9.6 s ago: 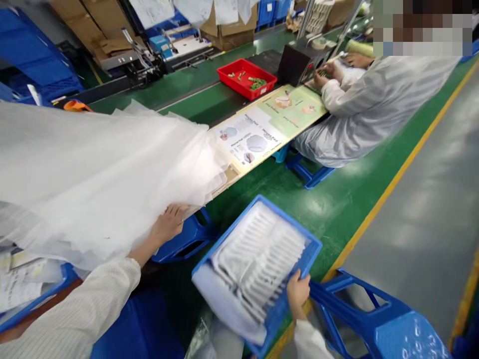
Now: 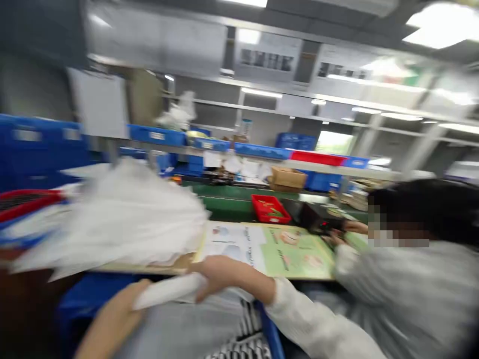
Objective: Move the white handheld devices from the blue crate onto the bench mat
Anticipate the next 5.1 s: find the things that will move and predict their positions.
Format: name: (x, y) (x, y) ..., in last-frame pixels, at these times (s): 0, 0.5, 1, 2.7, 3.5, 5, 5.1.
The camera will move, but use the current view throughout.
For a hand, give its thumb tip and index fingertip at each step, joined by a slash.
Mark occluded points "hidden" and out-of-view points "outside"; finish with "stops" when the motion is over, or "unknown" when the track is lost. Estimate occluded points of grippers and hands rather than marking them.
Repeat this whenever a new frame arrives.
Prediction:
white foam sheet: (180, 304) (169, 144) (155, 212) stops
white handheld device: hidden hidden hidden hidden outside (227, 350) (233, 316)
white handheld device: hidden hidden hidden hidden outside (254, 334) (256, 306)
right hand: (182, 293)/(179, 277) (189, 186)/(184, 173) (188, 232)/(189, 221) (256, 345)/(255, 324) outside (252, 328)/(249, 331) (252, 302)/(250, 302)

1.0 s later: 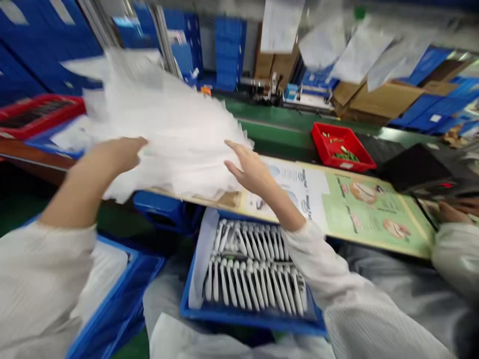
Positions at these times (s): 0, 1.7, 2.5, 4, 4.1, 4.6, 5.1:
white handheld device: hidden hidden (261, 289) (281, 306) (292, 284) (287, 208) (378, 213)
white handheld device: hidden hidden (284, 290) (307, 293) (316, 274) (301, 208) (393, 212)
right hand: (230, 175)/(229, 158) (299, 286)/(296, 265) (277, 291)/(278, 283) (304, 285)/(295, 278) (310, 266)/(301, 258) (299, 196)/(303, 193) (367, 206)/(373, 195)

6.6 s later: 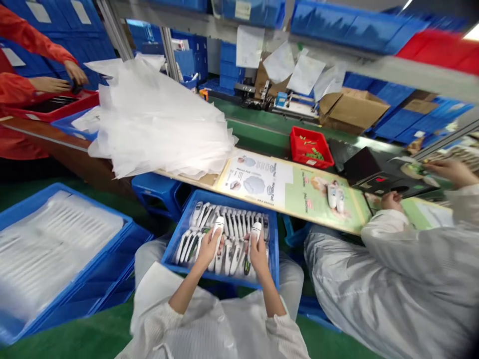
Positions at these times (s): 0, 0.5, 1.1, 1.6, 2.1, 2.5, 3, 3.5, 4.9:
white handheld device: (217, 232) (256, 190) (316, 189) (325, 190) stops
white handheld device: (255, 235) (268, 188) (323, 191) stops
white handheld device: hidden hidden hidden (230, 254) (232, 252) (258, 189) (276, 177) (326, 185) (310, 190)
white handheld device: hidden hidden hidden (249, 257) (260, 254) (288, 190) (285, 179) (335, 191) (322, 189)
left hand: (221, 230)/(223, 237) (256, 178)/(255, 181) (250, 177)/(253, 180) (238, 258)/(237, 248) (236, 247)/(236, 246) (263, 185)/(258, 191) (251, 173)/(254, 175) (258, 177)/(260, 183) (240, 231)/(240, 234)
right hand: (254, 236)/(248, 234) (268, 181)/(274, 180) (311, 186)/(315, 179) (242, 257)/(248, 249) (257, 253)/(259, 254) (284, 195)/(288, 190) (274, 185)/(277, 173) (325, 192)/(335, 187) unknown

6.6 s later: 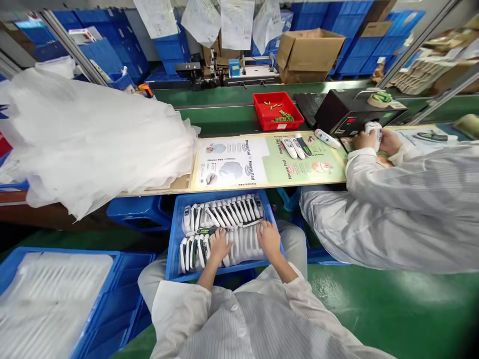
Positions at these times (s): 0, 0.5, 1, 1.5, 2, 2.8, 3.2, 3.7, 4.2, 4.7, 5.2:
white handheld device: (219, 240) (217, 235) (228, 174) (230, 163) (270, 143) (273, 149) (273, 149) (273, 149) (273, 149) (273, 149) hidden
white handheld device: (263, 232) (257, 230) (249, 174) (242, 162) (277, 141) (282, 149) (282, 149) (282, 149) (282, 149) (282, 149) hidden
white handheld device: hidden hidden hidden hidden hidden (206, 236) (208, 247) (215, 200) (229, 166) (247, 151) (306, 150)
white handheld device: hidden hidden hidden hidden hidden (256, 226) (253, 236) (238, 199) (242, 165) (259, 148) (315, 146)
left hand: (231, 232)/(227, 224) (224, 234)/(224, 237) (231, 176)/(234, 178) (218, 157)/(218, 154) (218, 210)/(221, 209) (217, 232)/(216, 225) (210, 237)/(207, 240) (221, 201)/(218, 193) (230, 164)/(227, 159) (200, 215)/(197, 205) (213, 261)/(216, 257)
right hand: (258, 226)/(259, 221) (256, 235)/(259, 231) (247, 180)/(243, 178) (228, 161)/(232, 152) (265, 157)/(265, 147) (247, 226)/(247, 222) (251, 228)/(251, 234) (239, 198)/(237, 196) (239, 159)/(243, 158) (243, 158)/(245, 145) (300, 149)/(307, 142)

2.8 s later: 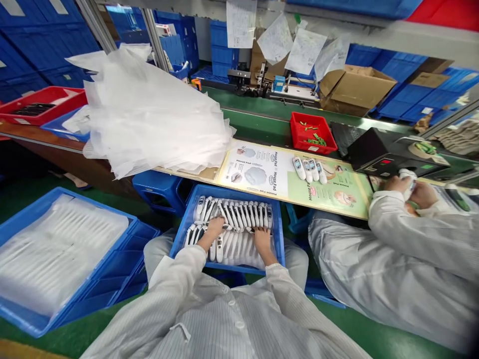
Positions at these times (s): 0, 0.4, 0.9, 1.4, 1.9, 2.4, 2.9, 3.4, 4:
white handheld device: (214, 231) (216, 242) (238, 200) (255, 173) (275, 164) (332, 178) (334, 182) stops
white handheld device: (262, 237) (258, 246) (259, 205) (268, 176) (288, 164) (343, 177) (342, 184) stops
white handheld device: hidden hidden hidden hidden hidden hidden (209, 244) (220, 238) (255, 185)
white handheld device: hidden hidden hidden hidden (223, 244) (223, 244) (223, 244) (239, 240) (278, 182)
left hand: (225, 231)/(225, 224) (221, 233)/(216, 235) (243, 202)/(242, 194) (256, 171)/(254, 165) (219, 210)/(217, 200) (217, 257)/(219, 254) (217, 239)/(214, 233) (224, 239)/(222, 238) (261, 179)/(255, 176)
right hand: (254, 235)/(254, 231) (259, 237)/(256, 243) (261, 204)/(257, 202) (266, 169)/(269, 169) (270, 169)/(274, 158) (326, 176)/(335, 170) (238, 235)/(236, 233) (230, 241)/(232, 237) (273, 184)/(280, 182)

